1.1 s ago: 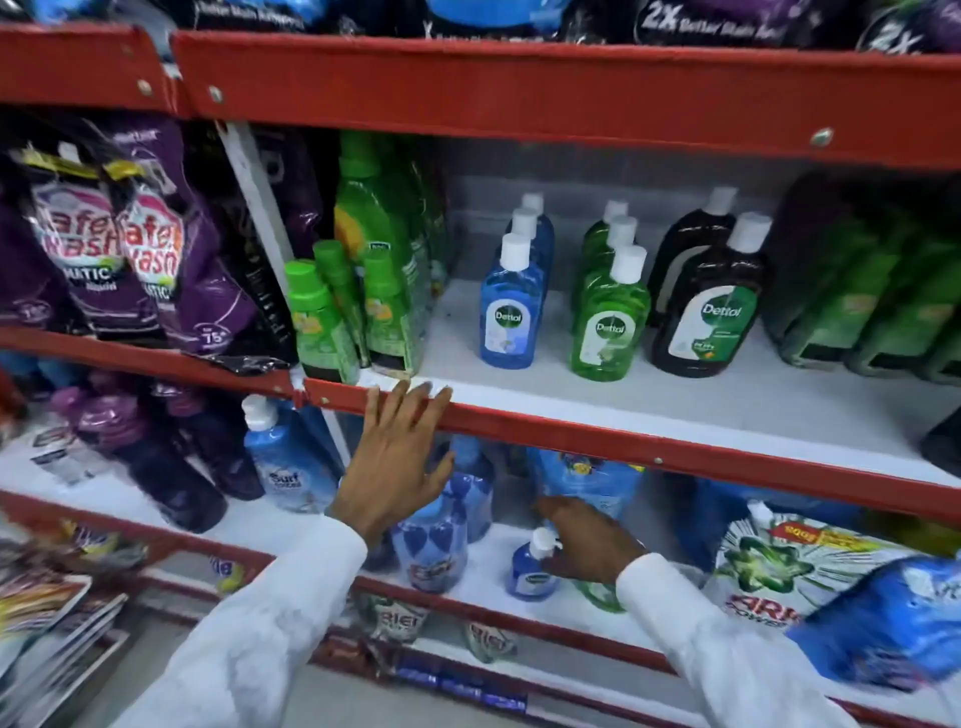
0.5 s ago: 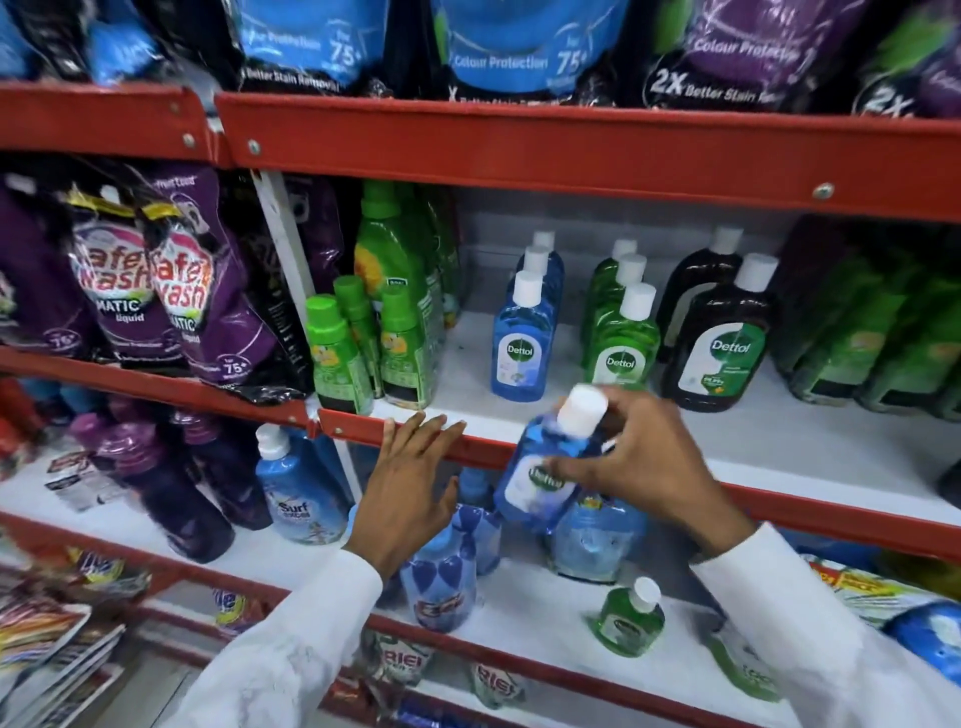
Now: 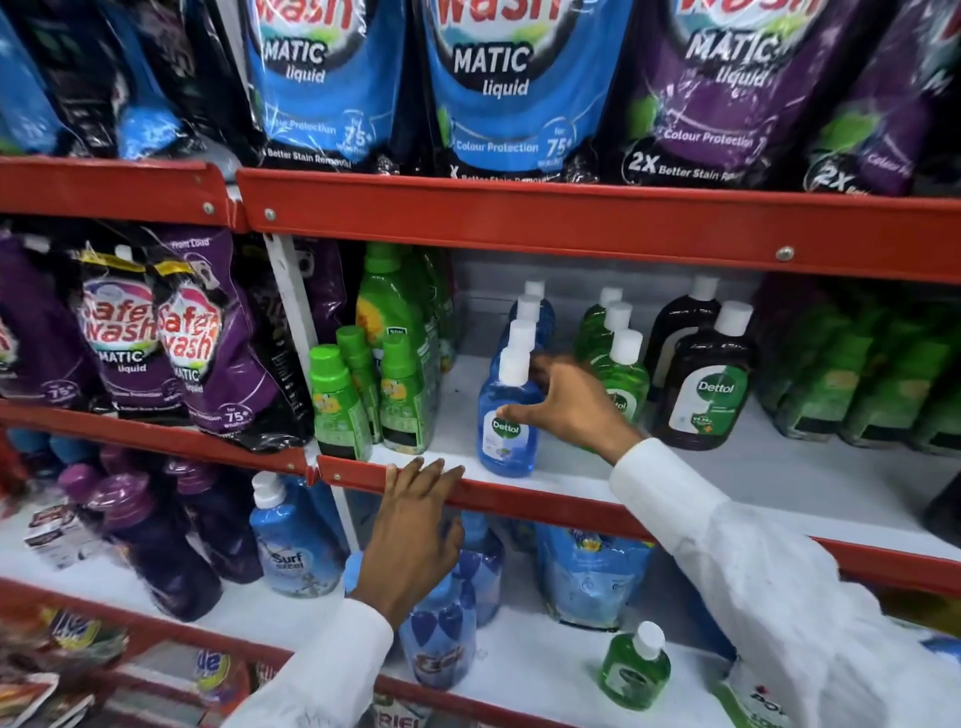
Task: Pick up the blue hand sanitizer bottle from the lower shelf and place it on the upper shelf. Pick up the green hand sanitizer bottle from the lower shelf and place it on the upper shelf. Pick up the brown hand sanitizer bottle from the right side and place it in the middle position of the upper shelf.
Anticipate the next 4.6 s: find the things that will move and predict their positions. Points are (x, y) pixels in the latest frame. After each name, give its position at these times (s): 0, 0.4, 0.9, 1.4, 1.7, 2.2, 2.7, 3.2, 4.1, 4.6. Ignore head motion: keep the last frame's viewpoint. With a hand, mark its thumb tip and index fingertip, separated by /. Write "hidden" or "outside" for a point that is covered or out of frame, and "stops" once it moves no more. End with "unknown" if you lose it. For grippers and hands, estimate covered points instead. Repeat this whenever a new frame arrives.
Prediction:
green Dettol bottle: (635, 668) (635, 668) (635, 668) (655, 642) (693, 470) (614, 434) stops
brown Dettol bottle: (947, 509) (947, 509) (947, 509) (947, 509) (947, 509) (947, 509) (947, 509) outside (770, 443) (742, 436)
left hand: (457, 517)/(460, 461) (496, 530)/(480, 469) (569, 547)/(568, 488) (562, 541)/(569, 487) (560, 539)/(572, 488) (566, 542)/(568, 484) (671, 569)/(666, 514) (682, 562)/(670, 512) (701, 515)/(687, 470) (704, 485)/(677, 459)
right hand: (501, 415)/(511, 379) (515, 421)/(536, 367) (666, 658)/(660, 610) (657, 659)/(652, 604) (693, 474)/(695, 416) (609, 434)/(618, 386) (824, 470)/(931, 428) (938, 467)/outside (709, 492)/(790, 439) (733, 494)/(756, 461)

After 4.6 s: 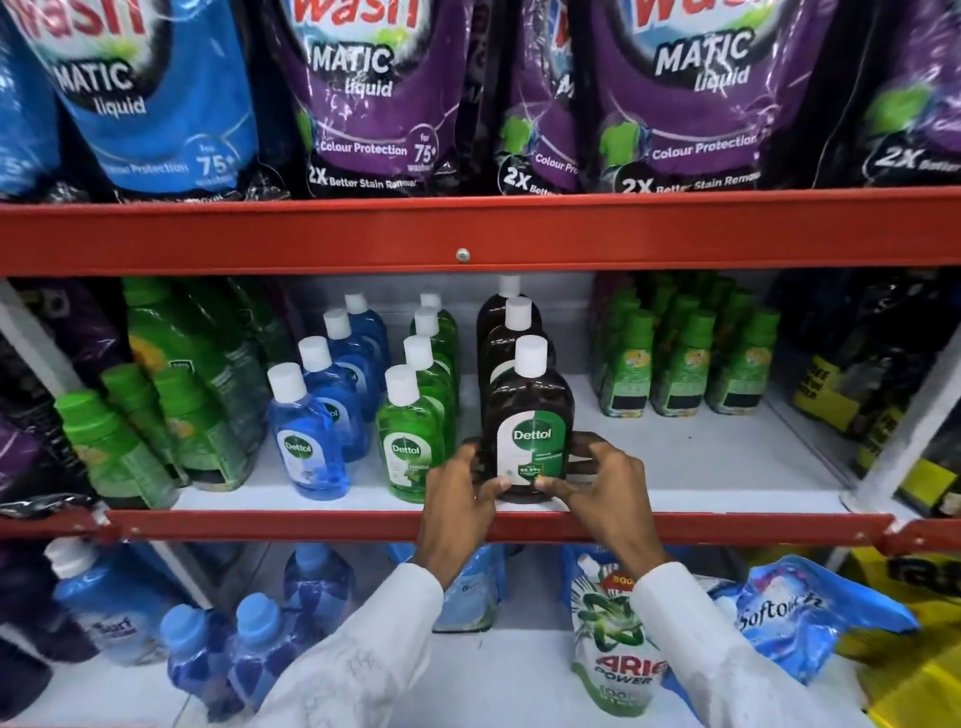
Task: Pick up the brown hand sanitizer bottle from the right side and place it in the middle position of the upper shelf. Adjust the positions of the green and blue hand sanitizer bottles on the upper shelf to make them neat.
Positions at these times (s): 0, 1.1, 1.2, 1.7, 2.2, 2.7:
left hand: (509, 478)/(486, 456) (384, 487)/(375, 443) (388, 486)/(389, 451) (409, 476)/(397, 451) (270, 483)/(254, 440) (303, 478)/(291, 452)
right hand: (535, 482)/(558, 446) (445, 487)/(448, 452) (435, 482)/(441, 452) (446, 476)/(447, 456) (336, 481)/(349, 445) (348, 471)/(354, 455)

